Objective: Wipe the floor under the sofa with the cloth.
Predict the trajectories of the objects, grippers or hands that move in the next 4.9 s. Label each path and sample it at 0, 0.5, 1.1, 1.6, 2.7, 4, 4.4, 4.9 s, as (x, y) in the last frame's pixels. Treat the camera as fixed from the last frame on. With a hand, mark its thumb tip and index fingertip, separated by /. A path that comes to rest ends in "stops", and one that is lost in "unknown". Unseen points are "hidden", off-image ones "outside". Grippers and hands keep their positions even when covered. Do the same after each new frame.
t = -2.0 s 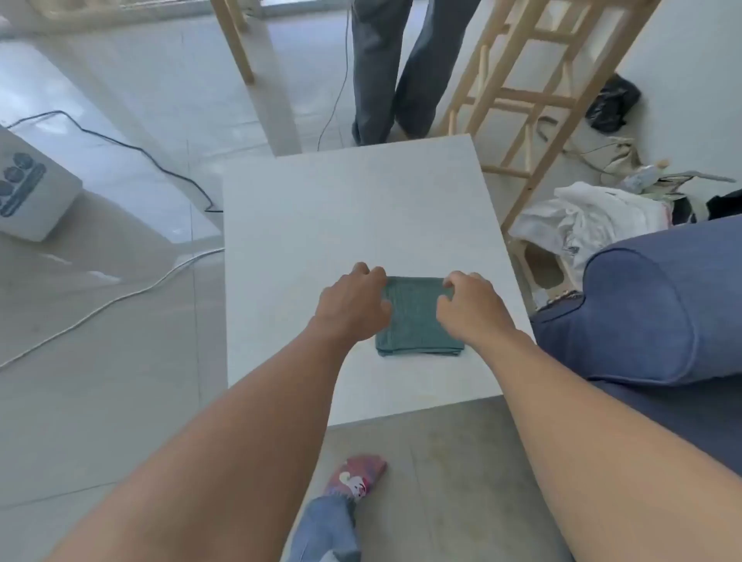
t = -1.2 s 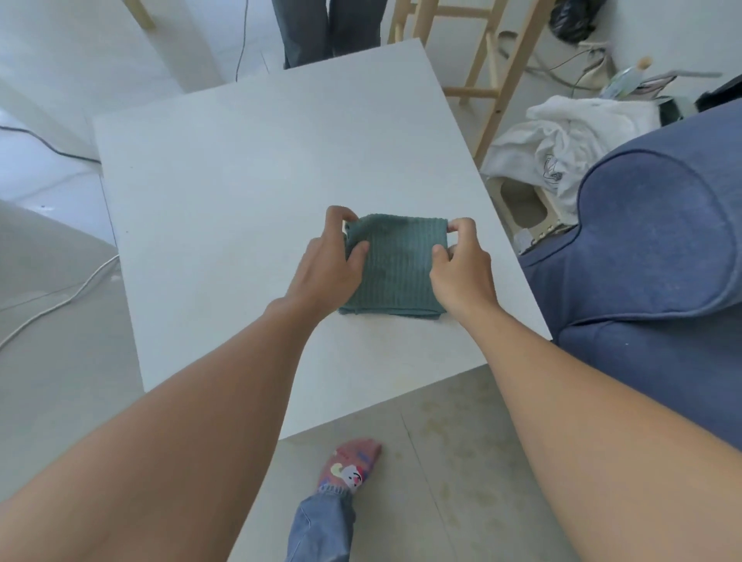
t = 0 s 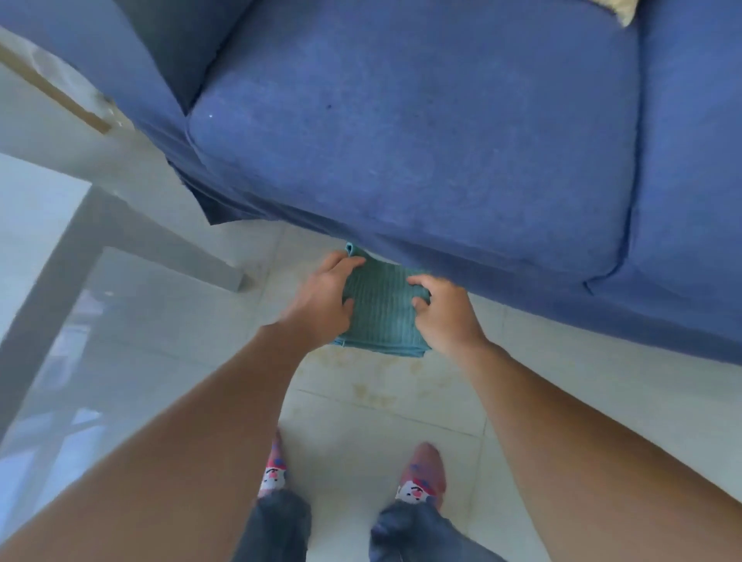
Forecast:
folded green cloth: (384, 306) (445, 307) (470, 316) (461, 313) (480, 324) (448, 386) (462, 339) (448, 310)
left hand: (347, 301)/(360, 259) (427, 298)/(447, 274) (445, 309)/(459, 291) (429, 299)/(440, 274) (396, 304)/(430, 277) (394, 305)/(424, 280) (373, 328)/(404, 293) (354, 329)/(384, 291)
right hand: (421, 299)/(411, 279) (470, 313)/(466, 298) (497, 327)/(493, 306) (459, 309)/(474, 291) (464, 322)/(478, 298) (433, 379)/(460, 369) (445, 335)/(468, 317) (431, 308)/(442, 283)

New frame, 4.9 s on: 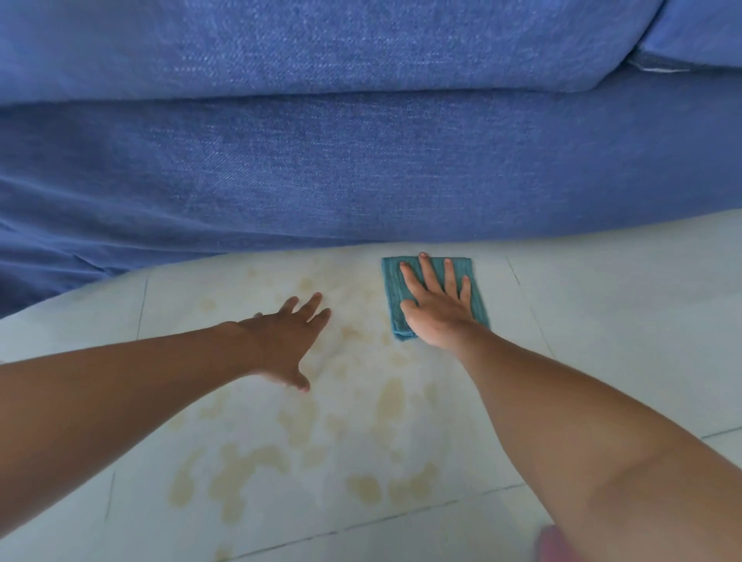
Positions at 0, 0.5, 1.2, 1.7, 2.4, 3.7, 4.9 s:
folded green cloth: (434, 295) (406, 280) (450, 351) (459, 381) (439, 364) (428, 368) (451, 495)
left hand: (306, 387)/(328, 306) (290, 387)/(316, 306) (285, 383)/(316, 305) (275, 394)/(311, 311) (266, 392)/(300, 315) (258, 401)/(298, 306) (261, 445)/(303, 348)
right hand: (409, 300)/(406, 261) (387, 287)/(377, 252) (422, 354)/(436, 310) (427, 374)/(451, 337) (405, 365)/(424, 322) (396, 375)/(410, 330) (414, 520)/(421, 450)

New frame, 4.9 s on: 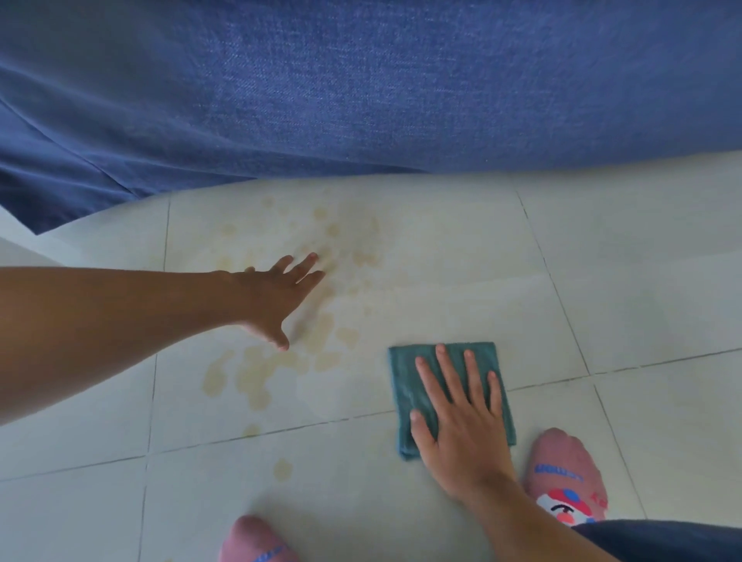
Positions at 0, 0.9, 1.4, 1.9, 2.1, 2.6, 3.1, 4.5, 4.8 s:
folded green cloth: (450, 396) (424, 358) (432, 300) (436, 276) (488, 275) (480, 244) (453, 229) (319, 204) (348, 196)
left hand: (282, 349)/(319, 268) (275, 334)/(305, 253) (269, 307)/(303, 229) (268, 304)/(307, 226) (268, 304)/(310, 227) (270, 303)/(310, 224) (272, 304)/(310, 220) (273, 298)/(286, 226) (271, 297)/(276, 237)
right hand: (416, 414)/(425, 360) (389, 366)/(407, 320) (402, 300)/(420, 262) (409, 283)/(422, 245) (462, 278)/(477, 246) (457, 249)/(470, 219) (442, 240)/(433, 208) (304, 210)/(281, 191) (318, 198)/(322, 172)

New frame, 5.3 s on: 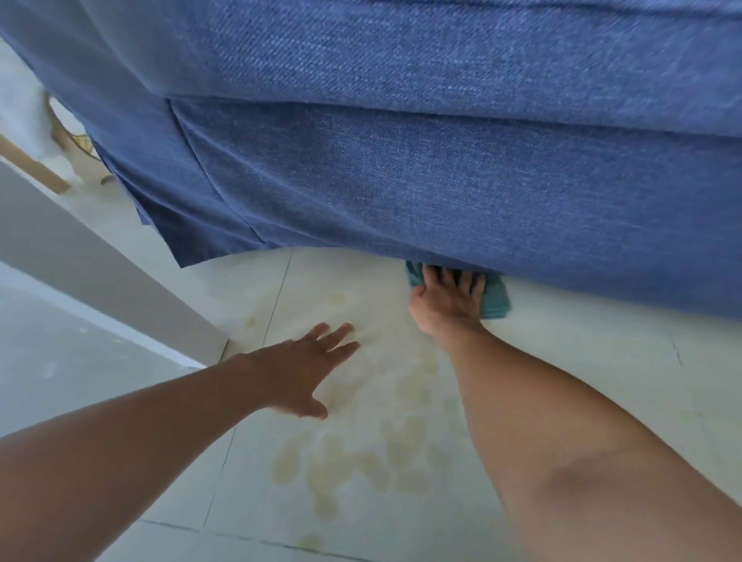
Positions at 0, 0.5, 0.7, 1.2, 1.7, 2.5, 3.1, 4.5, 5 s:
folded green cloth: (458, 289) (504, 312) (517, 370) (503, 399) (486, 403) (453, 356) (422, 410) outside outside
left hand: (326, 410)/(361, 337) (310, 426)/(351, 349) (309, 426)/(353, 348) (307, 428)/(353, 347) (307, 429)/(352, 348) (301, 430)/(349, 349) (301, 432)/(349, 347) (295, 443)/(320, 361) (294, 444)/(320, 362)
right hand: (424, 287)/(427, 256) (484, 318)/(481, 285) (478, 378)/(498, 339) (458, 396)/(482, 362) (454, 406)/(471, 364) (420, 354)/(432, 315) (392, 420)/(398, 370) outside/(419, 541) outside/(304, 561)

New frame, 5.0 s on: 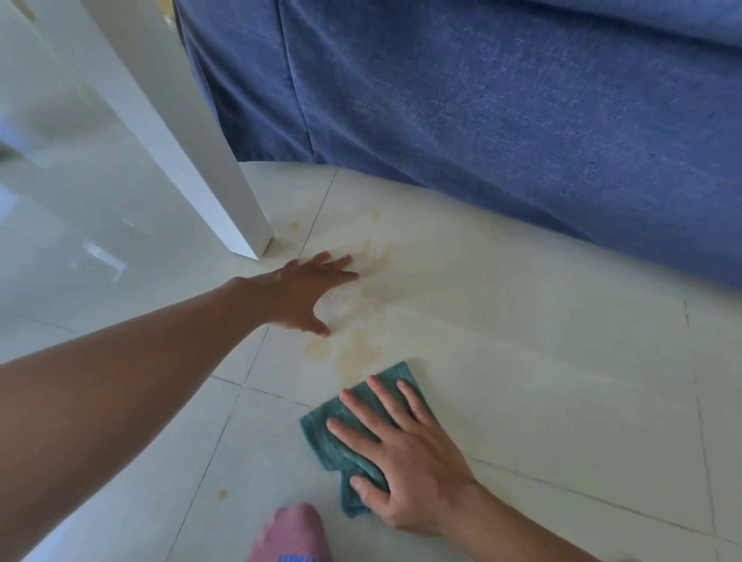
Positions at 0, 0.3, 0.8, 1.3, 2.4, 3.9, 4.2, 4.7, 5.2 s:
folded green cloth: (371, 431) (313, 403) (276, 430) (325, 416) (387, 235) (434, 265) (380, 300) (354, 293) (328, 297)
left hand: (327, 332)/(357, 268) (326, 330)/(355, 269) (326, 332)/(355, 271) (326, 331)/(355, 270) (314, 330)/(298, 271) (298, 318)/(293, 273) (297, 313)/(294, 272) (306, 317)/(289, 268) (302, 315)/(285, 267)
right hand: (353, 481)/(332, 418) (288, 442)/(271, 383) (292, 456)/(249, 459) (339, 446)/(297, 430) (364, 242)/(362, 207) (406, 281)/(421, 243) (344, 326)/(361, 272) (312, 317)/(332, 263) (294, 327)/(304, 270)

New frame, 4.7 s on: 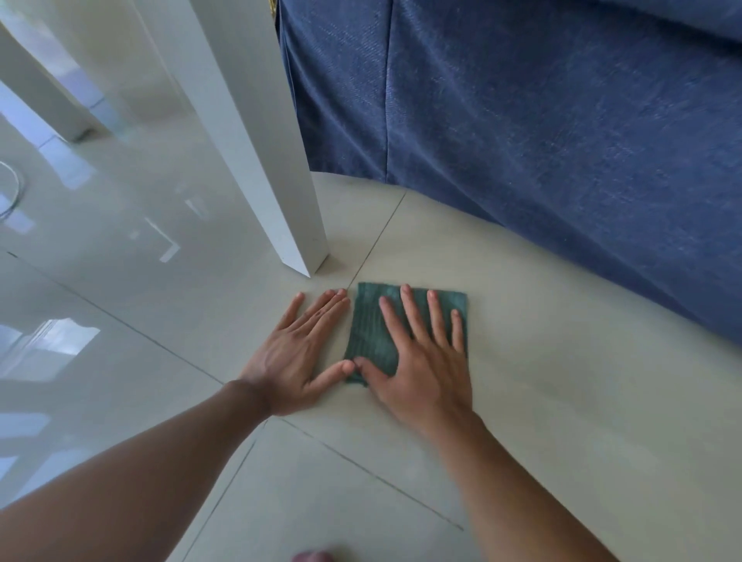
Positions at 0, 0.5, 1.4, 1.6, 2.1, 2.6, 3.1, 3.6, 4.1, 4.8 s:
folded green cloth: (408, 336) (379, 335) (356, 396) (350, 359) (454, 291) (472, 399) (663, 482) (532, 375) (365, 364) (550, 404)
left hand: (355, 357)/(343, 295) (351, 354)/(339, 293) (350, 353)/(340, 292) (347, 345)/(338, 290) (344, 342)/(336, 293) (349, 350)/(344, 301) (354, 357)/(350, 305) (355, 354)/(353, 302) (335, 332)/(335, 289) (355, 345)/(359, 303)
right hand: (359, 354)/(389, 297) (338, 362)/(358, 299) (312, 433)/(325, 365) (306, 383)/(321, 318) (416, 303)/(440, 262) (421, 411)/(460, 365) (613, 463)/(662, 444) (484, 370)/(525, 334) (318, 390)/(329, 329) (505, 412)/(538, 369)

